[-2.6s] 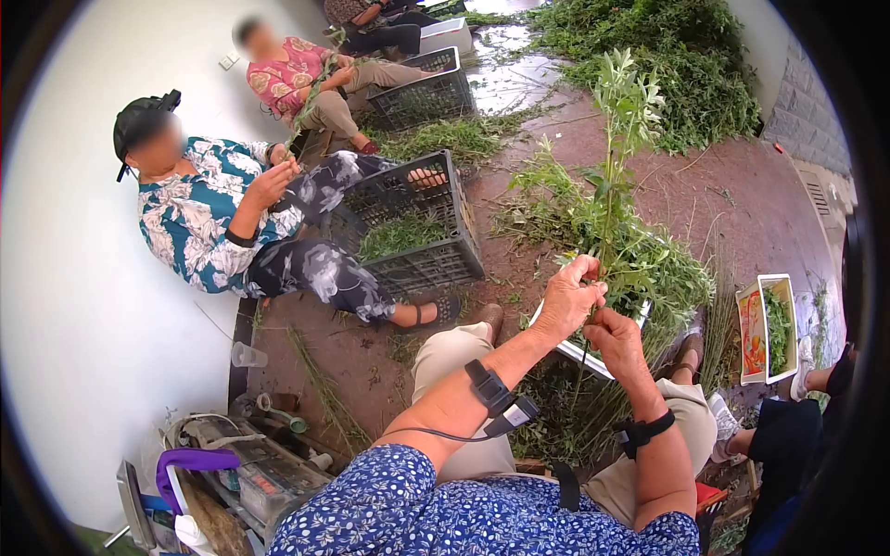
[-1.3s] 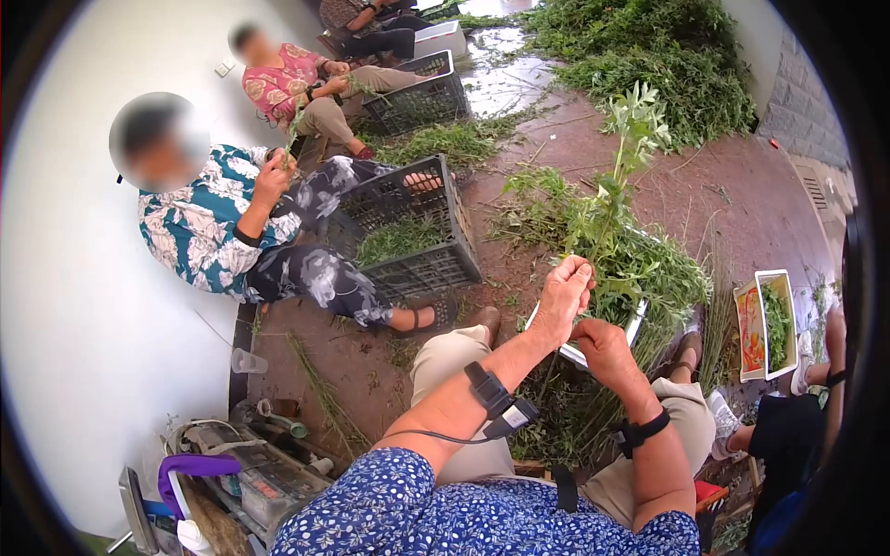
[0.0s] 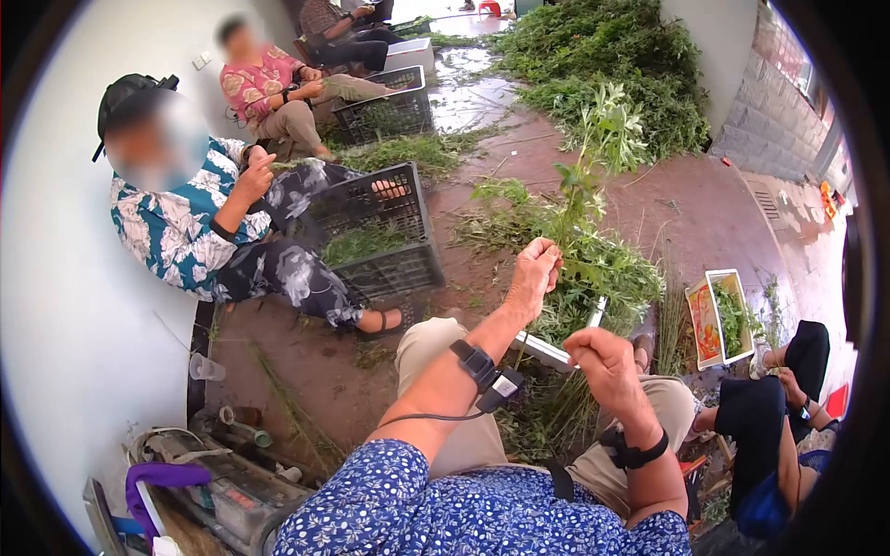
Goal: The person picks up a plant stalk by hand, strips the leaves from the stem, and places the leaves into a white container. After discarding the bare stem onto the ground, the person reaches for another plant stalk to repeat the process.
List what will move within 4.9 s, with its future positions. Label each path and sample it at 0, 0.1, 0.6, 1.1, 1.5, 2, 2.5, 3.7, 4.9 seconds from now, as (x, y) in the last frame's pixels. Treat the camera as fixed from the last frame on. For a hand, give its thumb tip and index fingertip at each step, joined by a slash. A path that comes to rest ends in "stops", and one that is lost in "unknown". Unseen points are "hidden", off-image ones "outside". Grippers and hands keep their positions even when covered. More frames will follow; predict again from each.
leafy green plant stalk: (577, 188) (575, 188) (568, 182) (611, 205) (624, 224) (611, 226) (555, 179) (572, 187) (604, 229)
left hand: (555, 248)/(557, 252) (552, 246)/(553, 250) (551, 243)/(553, 248) (578, 264)/(581, 268) (583, 276)/(584, 281) (574, 280)/(577, 283) (539, 247)/(544, 249) (549, 250)/(552, 252) (569, 272)/(572, 274)
right hand: (578, 353)/(571, 348) (582, 327)/(580, 322) (614, 276)/(608, 270) (611, 267)/(613, 255) (602, 270)/(606, 267) (599, 266)/(598, 268) (579, 321)/(581, 324) (603, 279)/(597, 273) (599, 261)/(600, 262)

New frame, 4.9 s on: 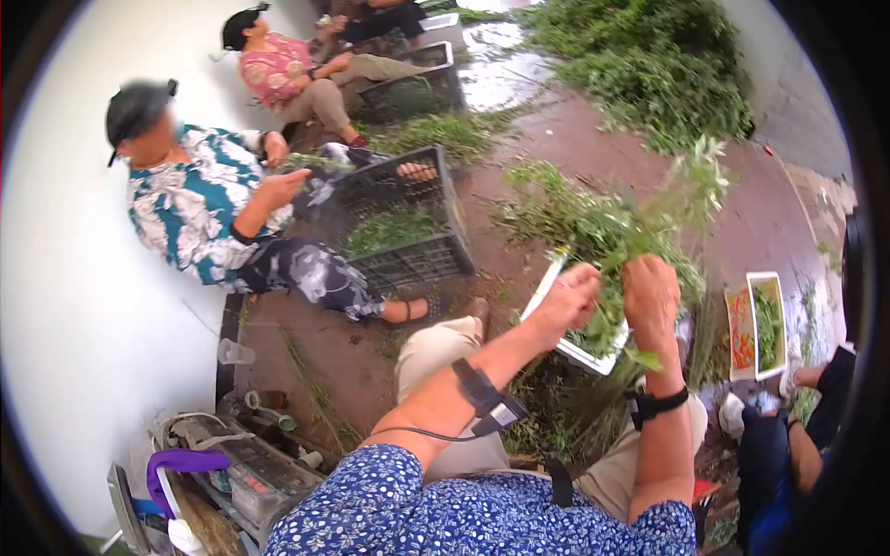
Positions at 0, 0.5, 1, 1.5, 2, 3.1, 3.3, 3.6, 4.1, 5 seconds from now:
leafy green plant stalk: (640, 234) (573, 189) (628, 208) (620, 206) (630, 220) (620, 218) (612, 213) (540, 163) (627, 207) (559, 164)
left hand: (597, 282)/(600, 284) (563, 256)/(572, 247) (593, 280)/(599, 279) (587, 276)/(595, 276) (593, 282)/(597, 288) (584, 274)/(588, 274) (581, 273)/(583, 272) (528, 226)/(531, 229) (606, 278)/(608, 271) (556, 236)/(554, 242)
right hand: (631, 271)/(633, 272) (614, 323)/(611, 320) (644, 265)/(640, 246) (639, 263)/(625, 257) (633, 275)/(632, 270) (587, 309)/(590, 315) (592, 311)/(595, 317) (646, 313)/(643, 318) (620, 290)/(612, 295) (641, 292)/(640, 296)

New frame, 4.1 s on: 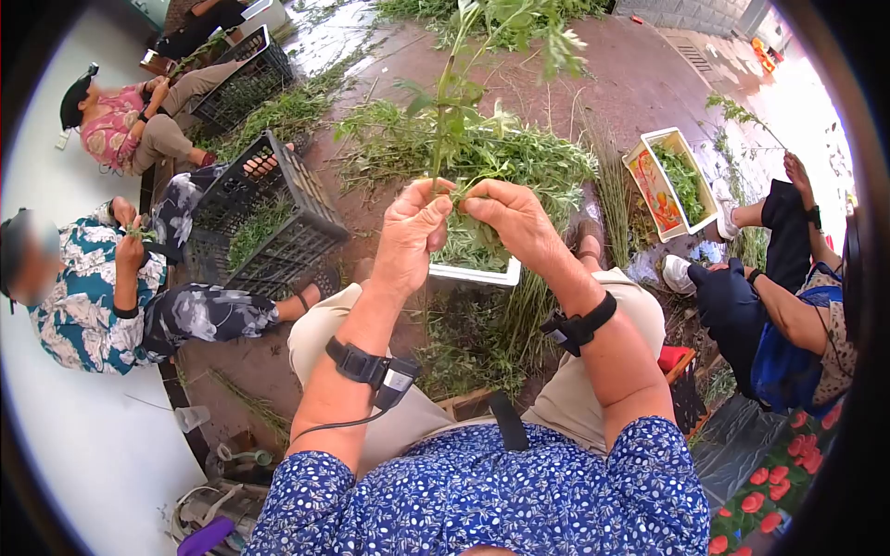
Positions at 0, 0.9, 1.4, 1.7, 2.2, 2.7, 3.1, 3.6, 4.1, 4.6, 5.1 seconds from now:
leafy green plant stalk: (444, 111) (354, 100) (370, 102) (342, 103) (364, 105) (329, 98) (325, 105) (372, 98) (341, 108) (337, 109) (296, 109)
left hand: (445, 198)/(448, 189) (380, 175)/(381, 183) (395, 180)/(400, 185) (375, 178)/(389, 184) (394, 185)/(403, 187) (362, 179)/(370, 184) (367, 182)/(372, 188) (396, 194)/(396, 200) (377, 186)/(382, 193) (370, 187)/(371, 191) (339, 181)/(343, 189)
right hand: (471, 204)/(466, 212) (500, 196)/(505, 200) (469, 204)/(467, 196) (459, 205)/(473, 183) (439, 220)/(439, 217) (488, 226)/(495, 241) (476, 206)/(470, 189) (451, 233)/(451, 234) (504, 171)/(495, 179) (477, 233)/(487, 241) (553, 191)/(552, 204)

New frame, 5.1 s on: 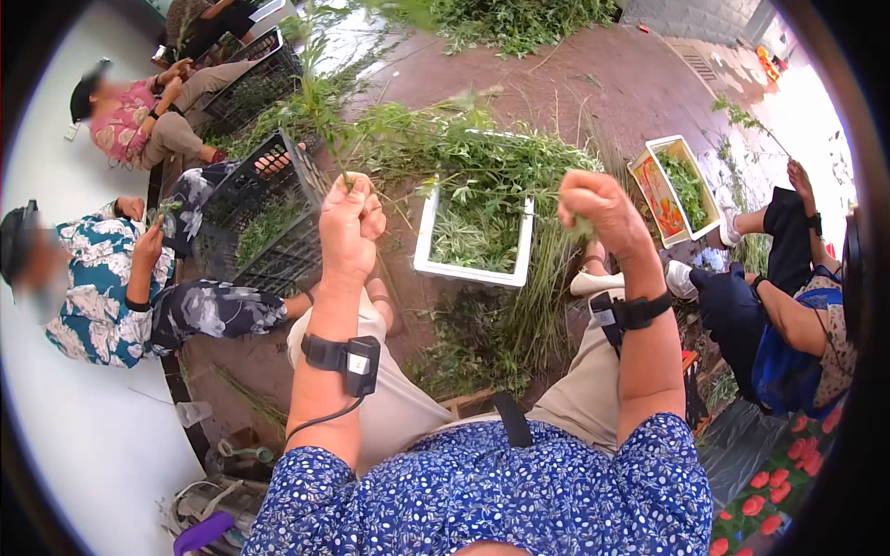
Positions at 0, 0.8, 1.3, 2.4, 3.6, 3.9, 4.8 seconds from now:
leafy green plant stalk: (320, 108) (440, 126) (446, 124) (455, 133) (419, 125) (453, 132) (397, 137)
left hand: (360, 180)/(364, 187) (450, 220)/(449, 222) (442, 204)/(448, 208) (444, 210)/(448, 215) (417, 199)/(418, 203) (428, 207)/(429, 213) (428, 213)/(432, 214)
right hand: (565, 194)/(563, 206) (494, 160)/(473, 163) (491, 189)/(489, 188) (486, 198)/(480, 202) (494, 216)/(492, 229) (538, 211)/(539, 212) (480, 245)/(478, 249)

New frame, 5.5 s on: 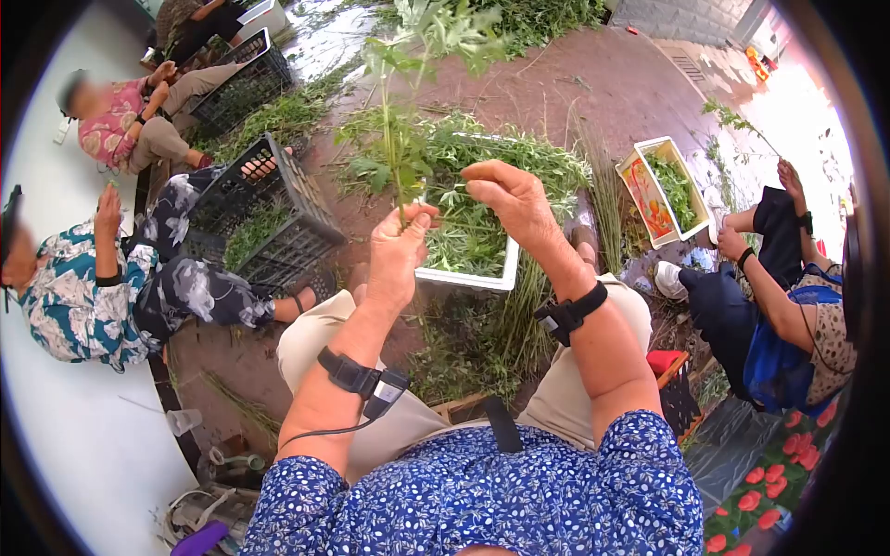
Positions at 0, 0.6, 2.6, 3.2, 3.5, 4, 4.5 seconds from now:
leafy green plant stalk: (391, 136) (471, 147) (487, 135) (522, 151) (502, 150) (499, 149) (495, 154)
left hand: (424, 214)/(431, 211) (463, 225)/(468, 231) (482, 204)/(483, 199) (495, 218)/(501, 210) (476, 214)/(485, 213) (475, 214)/(482, 213) (459, 215)/(464, 221)
right hand: (474, 187)/(466, 177) (466, 192)/(470, 193) (518, 163)/(512, 171) (506, 197)/(508, 201) (535, 191)/(533, 193) (486, 200)/(490, 207) (517, 169)/(505, 172)

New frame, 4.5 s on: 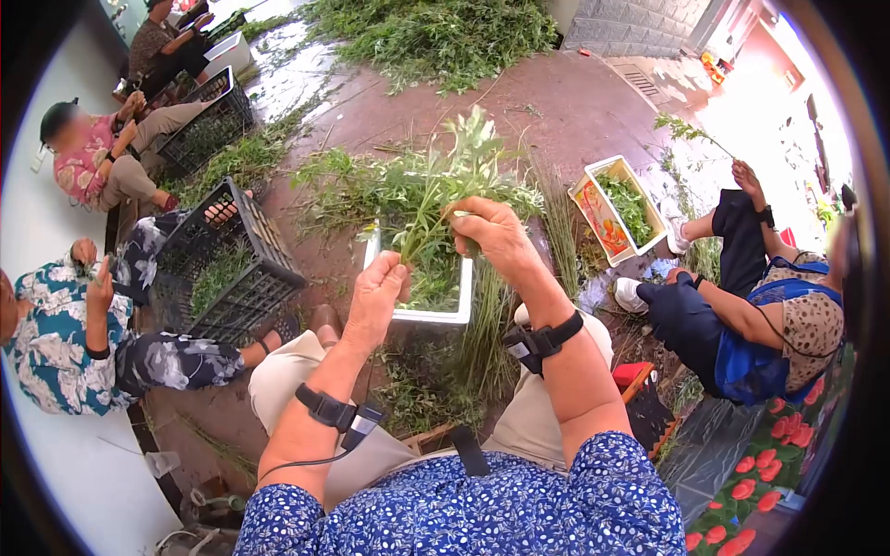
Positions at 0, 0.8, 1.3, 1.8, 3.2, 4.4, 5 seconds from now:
leafy green plant stalk: (434, 206) (430, 219) (424, 219) (439, 219) (420, 214) (429, 217) (464, 212)
left hand: (403, 266)/(409, 270) (402, 264)/(408, 267) (397, 259)/(403, 262) (405, 256)/(413, 259) (391, 257)/(397, 262) (394, 261)/(396, 270) (423, 259)/(420, 267)
right hand: (454, 220)/(444, 222) (419, 247)/(414, 254) (426, 239)/(418, 233) (429, 242)/(424, 251) (448, 229)/(442, 221) (424, 246)/(432, 236) (442, 256)/(453, 244)

